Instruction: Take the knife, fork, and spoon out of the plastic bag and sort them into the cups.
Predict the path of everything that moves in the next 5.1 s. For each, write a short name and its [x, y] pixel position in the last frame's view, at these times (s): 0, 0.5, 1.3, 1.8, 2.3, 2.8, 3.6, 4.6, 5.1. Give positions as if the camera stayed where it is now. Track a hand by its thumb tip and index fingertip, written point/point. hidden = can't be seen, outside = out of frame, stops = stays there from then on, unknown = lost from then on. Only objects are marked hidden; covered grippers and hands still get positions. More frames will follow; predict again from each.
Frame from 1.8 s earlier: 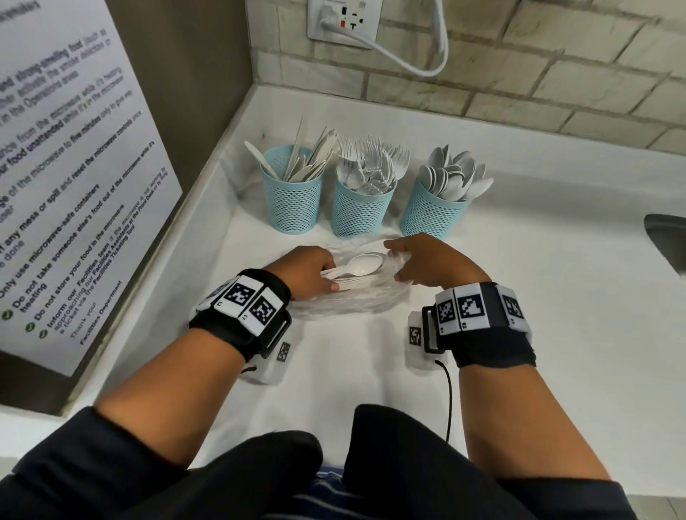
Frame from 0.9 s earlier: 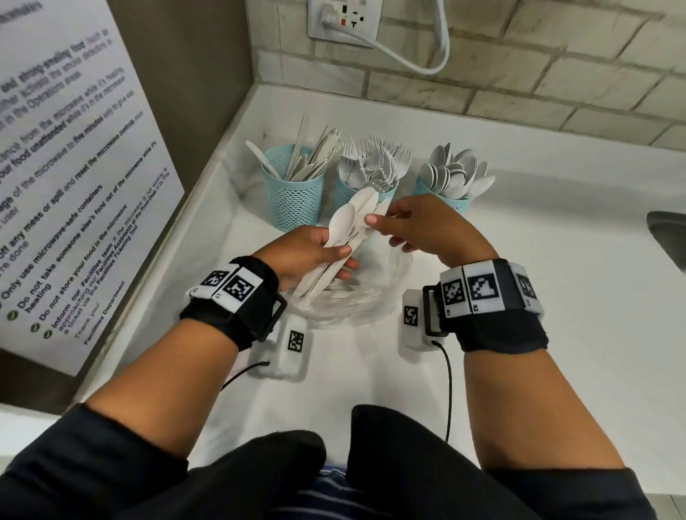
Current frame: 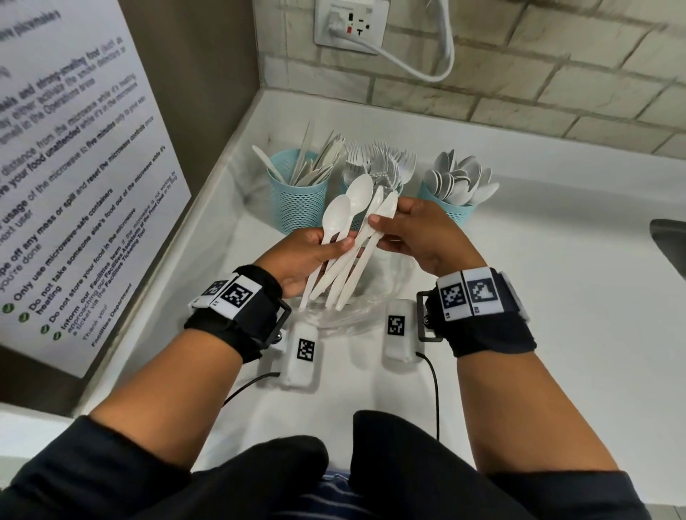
clear plastic bag: [362, 295] [362, 295] [362, 295] [362, 295] [362, 295] [362, 295] [351, 280] [345, 282] [346, 282]
pair of white plastic spoons: [334, 231] [302, 222] [272, 197] [308, 210] [368, 202] [376, 199] [517, 129] hidden hidden
small bunch of white plastic knives: [360, 249] [382, 141] hidden hidden hidden hidden hidden hidden hidden
left hand: [352, 242]/[362, 241] [321, 225]/[333, 221] [279, 193]/[301, 196] [290, 164]/[342, 195] [361, 210]/[377, 228] [375, 215]/[383, 238] [356, 296]/[351, 278] [330, 307]/[333, 289] [340, 300]/[333, 291]
right hand: [368, 217]/[366, 208] [398, 111]/[423, 77] [310, 161]/[303, 160] [286, 153]/[292, 154] [367, 176]/[373, 171] [377, 172]/[380, 159] [555, 83]/[564, 78] [454, 150]/[443, 123] [366, 267]/[359, 257]

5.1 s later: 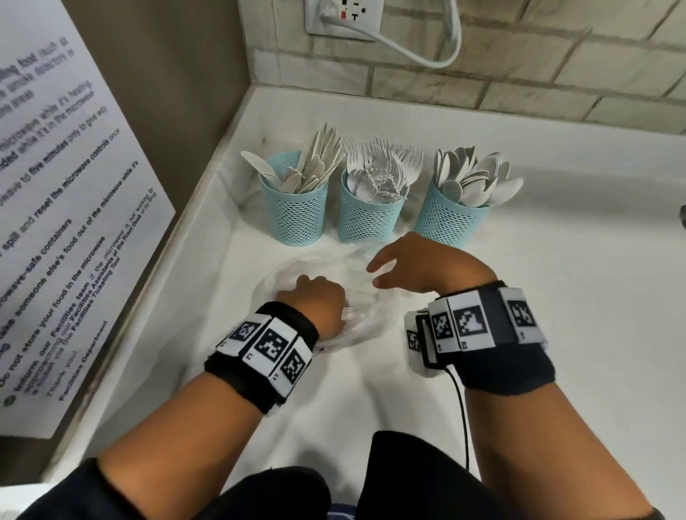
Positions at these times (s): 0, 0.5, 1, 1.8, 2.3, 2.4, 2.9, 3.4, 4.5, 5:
white plastic fork: hidden hidden [360, 303] [346, 278] [338, 271] [336, 272] [303, 243] [311, 238] [326, 246] [267, 227]
small bunch of white plastic knives: hidden hidden hidden [363, 281] [360, 275] [358, 275] [325, 232] [327, 221] [353, 256] [368, 70]
left hand: [343, 315]/[335, 304] [338, 309]/[332, 299] [341, 308]/[336, 299] [351, 288]/[325, 291] [344, 289]/[322, 288] [340, 287]/[324, 284] [328, 249]/[333, 254] [333, 227]/[352, 232] [348, 236]/[370, 244] [282, 211]/[305, 222]
right hand: [369, 281]/[362, 268] [387, 296]/[374, 255] [396, 293]/[379, 237] [371, 290]/[369, 235] [381, 252]/[380, 252] [383, 246]/[381, 247] [393, 281]/[386, 276] [391, 289]/[392, 268] [351, 215]/[357, 201] [388, 23]/[397, 24]

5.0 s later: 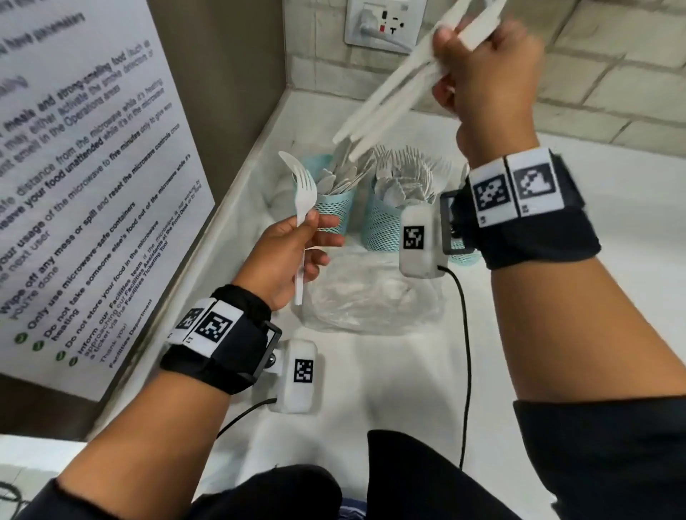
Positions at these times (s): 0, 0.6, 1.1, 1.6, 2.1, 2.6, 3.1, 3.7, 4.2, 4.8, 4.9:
white plastic fork: [302, 223] [301, 228] [324, 224] [407, 150] [414, 164] hidden hidden hidden hidden hidden hidden
small bunch of white plastic knives: [413, 80] [326, 164] hidden hidden hidden hidden hidden hidden hidden hidden hidden
large bunch of white plastic knives: [341, 172] [341, 172] [341, 172] [341, 172] [341, 172] [341, 172] [319, 160] [333, 159] [314, 168] [325, 170] [322, 170]
left hand: [317, 209]/[338, 220] [308, 202]/[329, 224] [323, 210]/[352, 224] [386, 172]/[383, 175] [352, 205]/[271, 160] [346, 211]/[299, 178] [295, 170]/[334, 167] [348, 222]/[307, 182] [344, 223]/[305, 185] [342, 231]/[305, 183] [342, 233]/[305, 184]
right hand: [437, 37]/[445, 39] [323, 131]/[327, 138] [395, 74]/[383, 73] [439, 97]/[422, 108] [424, 122]/[415, 125] [376, 149]/[385, 161] [280, 186]/[360, 110] [319, 143]/[335, 109] [289, 131]/[294, 139] [303, 140]/[317, 148] [297, 134]/[319, 155]

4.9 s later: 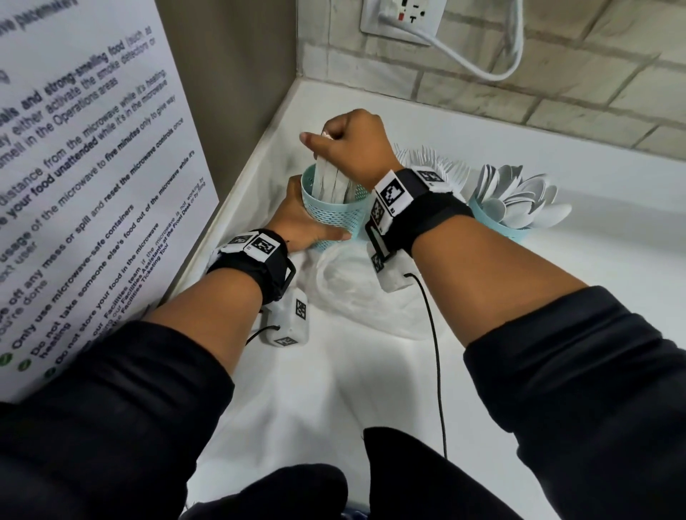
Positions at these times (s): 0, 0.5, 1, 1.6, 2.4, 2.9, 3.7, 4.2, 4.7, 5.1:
blue mesh knife cup: [332, 210] [333, 210] [318, 207] stops
bunch of white plastic forks: [432, 167] [432, 167] [432, 167] [427, 202] [409, 182] [420, 186] [426, 174] [408, 180] [402, 188] [411, 182]
left hand: [349, 235]/[313, 181] [347, 238]/[313, 179] [343, 234]/[305, 184] [410, 238]/[380, 211] [418, 239]/[378, 182] [421, 239]/[383, 185] [419, 240]/[385, 186] [416, 238]/[384, 184] [418, 238]/[384, 185] [413, 239]/[379, 190]
right hand: [307, 130]/[329, 153] [311, 146]/[323, 139] [403, 100]/[419, 119] [387, 146]/[408, 142] [373, 175]/[383, 153] [399, 143]/[423, 118] [416, 127]/[421, 127] [386, 139]/[389, 145] [384, 144]/[381, 153] [490, 93]/[479, 112]

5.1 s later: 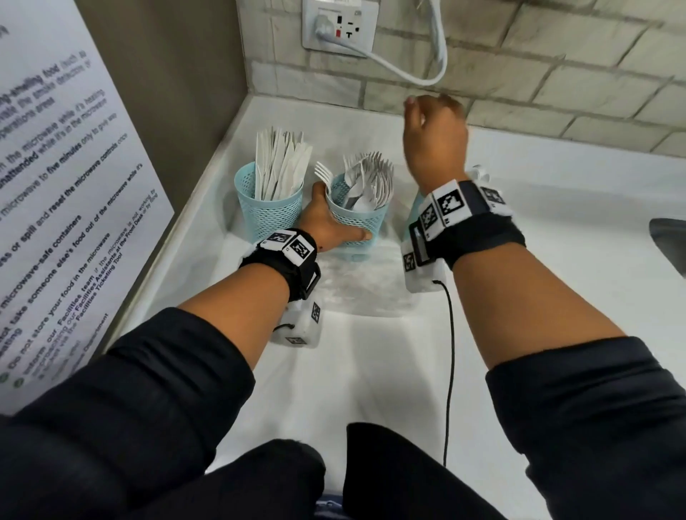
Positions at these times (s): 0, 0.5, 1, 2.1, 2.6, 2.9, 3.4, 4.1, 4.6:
blue mesh spoon cup: [416, 212] [416, 212] [433, 220] [424, 218] [421, 219] [418, 218] [427, 222] stops
bunch of white plastic spoons: [478, 175] [434, 190] [429, 180] [430, 182] [423, 182] [419, 182] [433, 189] [436, 179] [438, 187]
left hand: [368, 234]/[333, 192] [373, 234]/[347, 223] [436, 243]/[403, 222] [441, 242]/[403, 207] [433, 236]/[408, 202] [433, 237]/[401, 199] stops
right hand: [415, 97]/[411, 114] [420, 152]/[434, 158] [406, 172]/[421, 160] [425, 158]/[430, 157] [410, 158]/[417, 160] [416, 153]/[424, 160] [452, 138]/[447, 137] [436, 143]/[442, 147] [507, 110]/[475, 118]

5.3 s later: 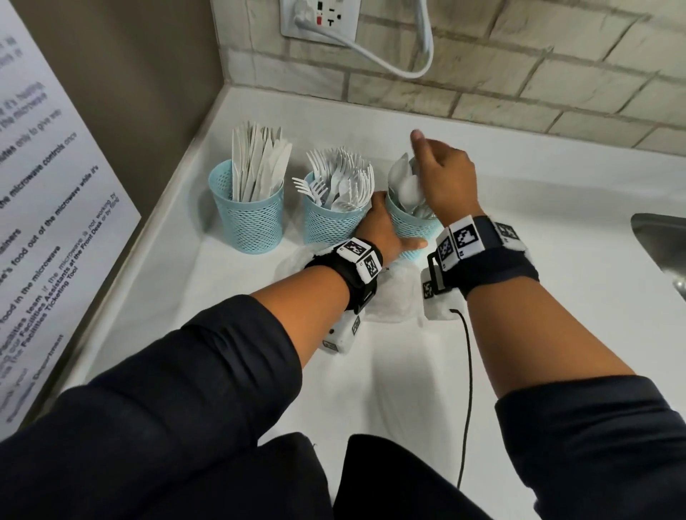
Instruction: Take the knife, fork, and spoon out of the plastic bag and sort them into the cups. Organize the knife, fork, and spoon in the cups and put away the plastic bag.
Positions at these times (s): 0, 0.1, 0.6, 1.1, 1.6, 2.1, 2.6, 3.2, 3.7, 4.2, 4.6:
clear plastic bag: [394, 294] [394, 294] [394, 294] [340, 325] [309, 308] [318, 296] hidden hidden hidden hidden hidden
blue mesh spoon cup: [413, 222] [413, 223] [408, 237] stops
bunch of white plastic spoons: [408, 182] [416, 184] [424, 191] stops
left hand: [421, 243]/[386, 200] [420, 244]/[385, 206] [361, 242]/[332, 233] [350, 230]/[327, 225] [324, 240]/[304, 253] [326, 227]/[318, 259] [326, 230]/[345, 263] [347, 235]/[342, 242] [350, 237]/[376, 234] [356, 234]/[381, 242] [345, 232]/[383, 268]
right hand: [419, 129]/[413, 165] [450, 115]/[430, 133] [442, 225]/[432, 254] [361, 235]/[325, 260] [348, 251]/[329, 307] [377, 237]/[320, 268] [343, 236]/[312, 263] [364, 227]/[317, 254] [352, 232]/[339, 215] [361, 237]/[334, 255] [347, 250]/[336, 264]

